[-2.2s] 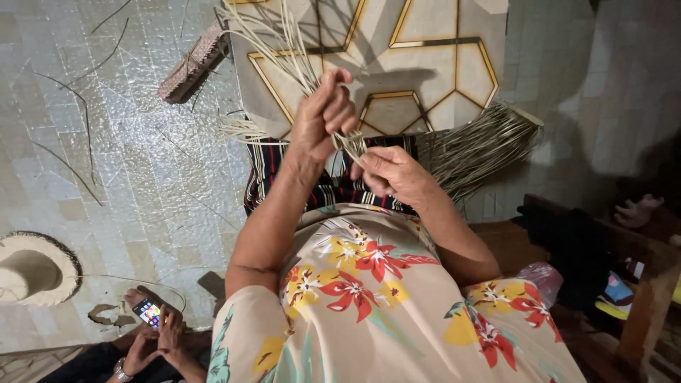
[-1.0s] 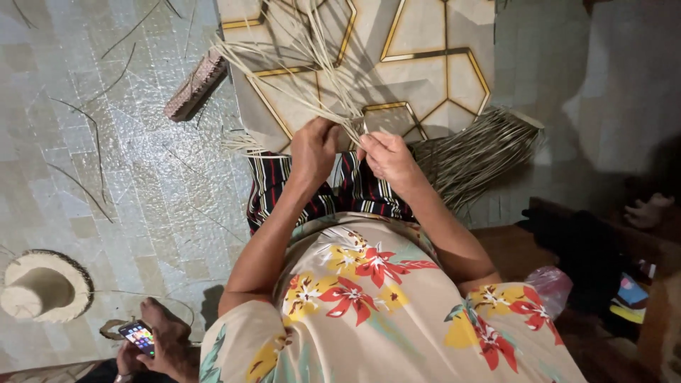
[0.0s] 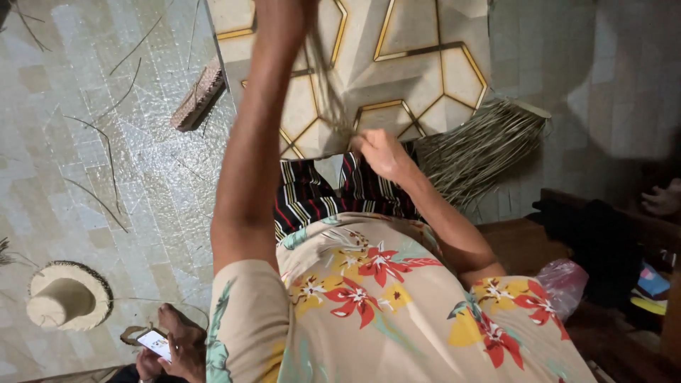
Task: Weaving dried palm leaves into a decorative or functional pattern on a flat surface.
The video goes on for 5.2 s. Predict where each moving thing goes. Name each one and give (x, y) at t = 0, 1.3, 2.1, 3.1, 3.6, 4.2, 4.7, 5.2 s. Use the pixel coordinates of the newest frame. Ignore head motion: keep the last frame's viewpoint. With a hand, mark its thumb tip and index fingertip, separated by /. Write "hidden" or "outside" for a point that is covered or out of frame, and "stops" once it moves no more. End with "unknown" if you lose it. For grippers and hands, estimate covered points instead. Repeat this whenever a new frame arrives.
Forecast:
single dried palm strip: hidden hidden hidden hidden (357, 14) (357, 18) (415, 10) (397, 5)
left hand: outside (345, 108)/(336, 109) (348, 105)/(337, 107) outside (325, 88)/(313, 92) (335, 104)/(316, 101) (336, 104)/(315, 98) (324, 104)/(317, 94)
right hand: (356, 142)/(353, 149) (352, 126)/(355, 140) (407, 165)/(415, 168) (365, 140)/(357, 140) (355, 129)/(351, 130) (401, 3)/outside outside (363, 22)/(363, 40)

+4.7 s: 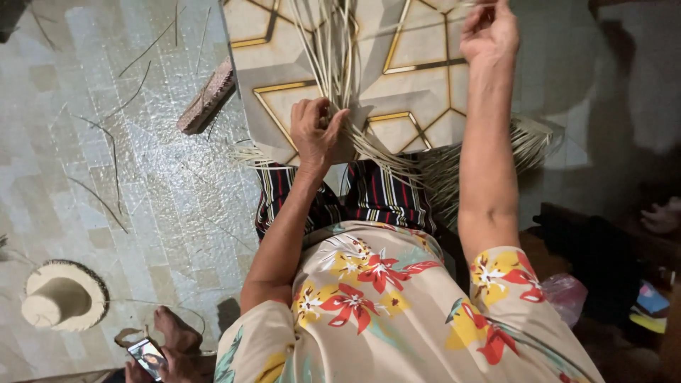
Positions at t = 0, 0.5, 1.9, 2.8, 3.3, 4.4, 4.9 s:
partly woven bunch of palm strips: (337, 90) (344, 93) (348, 103) stops
single dried palm strip: (426, 19) (412, 14) (295, 130) (312, 139) (378, 147) (371, 151) (359, 139)
left hand: (347, 110)/(327, 103) (337, 109)/(330, 99) (234, 51)/(233, 60) (186, 25)/(156, 44) (376, 160)/(377, 151) (349, 146)/(345, 143) (228, 110)/(229, 113)
right hand: outside (377, 31)/(377, 48) (370, 186)/(374, 189) (456, 208)/(455, 201) (374, 151)/(383, 146) (386, 166)/(385, 162) (425, 163)/(429, 161)

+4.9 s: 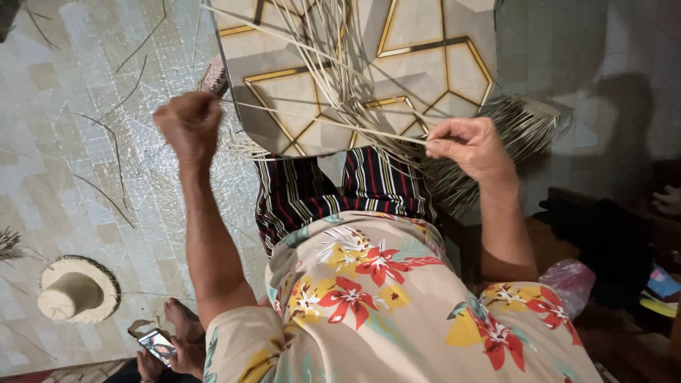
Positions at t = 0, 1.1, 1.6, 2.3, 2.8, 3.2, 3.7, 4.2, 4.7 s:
single dried palm strip: (351, 127) (372, 103) (356, 95) (353, 107) (351, 106) (349, 107) hidden hidden hidden
left hand: (219, 101)/(219, 104) (265, 116)/(274, 127) (322, 102)/(322, 103) (337, 113)/(342, 111) (334, 112)/(337, 107) (335, 111)/(338, 110) (336, 110)/(335, 109) stops
right hand: (419, 149)/(423, 146) (494, 81)/(487, 86) (388, 108)/(385, 105) (356, 119)/(351, 117) (346, 123)/(347, 119) (348, 124)/(343, 120) (346, 95)/(343, 93) (338, 97)/(346, 99) (332, 94)/(345, 97)

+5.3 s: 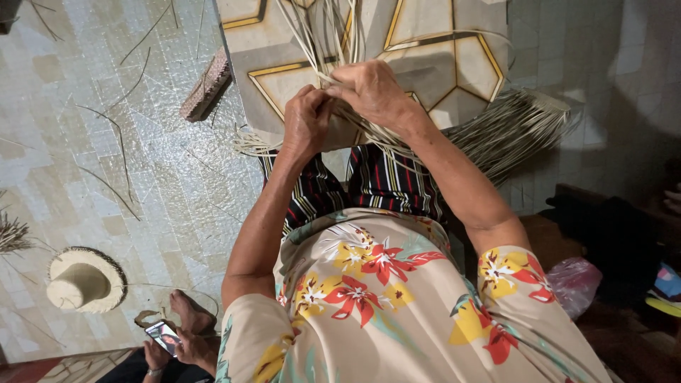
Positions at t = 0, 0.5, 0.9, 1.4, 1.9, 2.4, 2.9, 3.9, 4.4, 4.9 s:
right hand: (329, 92)/(351, 96) (336, 116)/(347, 116) (350, 112)/(356, 111) (345, 117)/(348, 117) (346, 95)/(337, 90) (337, 85)/(338, 85) (333, 86)/(332, 86) (346, 103)/(360, 111) (346, 110)/(351, 108) (343, 92)/(331, 92)

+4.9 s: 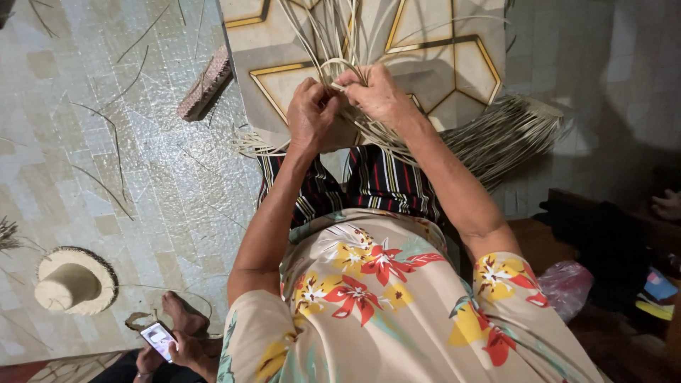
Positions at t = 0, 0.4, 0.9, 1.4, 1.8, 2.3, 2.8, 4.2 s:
right hand: (345, 93)/(334, 92) (338, 77)/(348, 72) (336, 87)/(338, 78) (336, 117)/(344, 117) (355, 111)/(369, 120) (346, 110)/(353, 110) (354, 82)/(365, 76) (498, 90)/(585, 43)

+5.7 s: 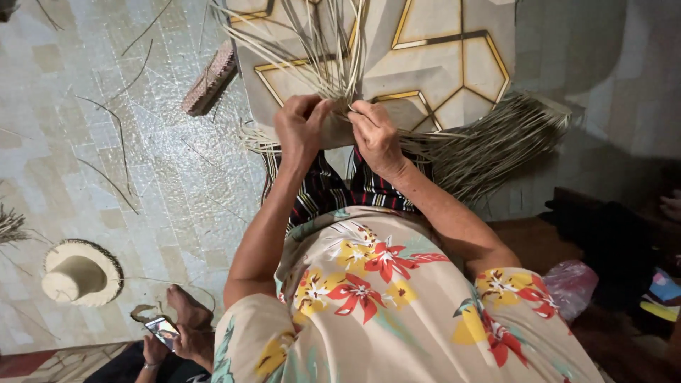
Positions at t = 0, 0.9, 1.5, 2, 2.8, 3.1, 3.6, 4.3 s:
partly woven bunch of palm strips: (338, 90) (342, 93) (348, 99) (343, 104) (323, 80) (318, 74) (325, 61) (329, 65)
left hand: (332, 99)/(325, 102) (342, 111)/(336, 107) (343, 115)/(333, 121) (337, 117)/(330, 115) (338, 72)/(353, 67) (328, 58)/(338, 57) outside (348, 93)/(341, 93)
right hand: (351, 118)/(347, 115) (347, 106)/(345, 104) (484, 64)/(531, 34) (352, 122)/(356, 135) (348, 140)/(351, 140) (362, 140)/(359, 150) (372, 125)/(373, 138) (354, 115)/(357, 130)

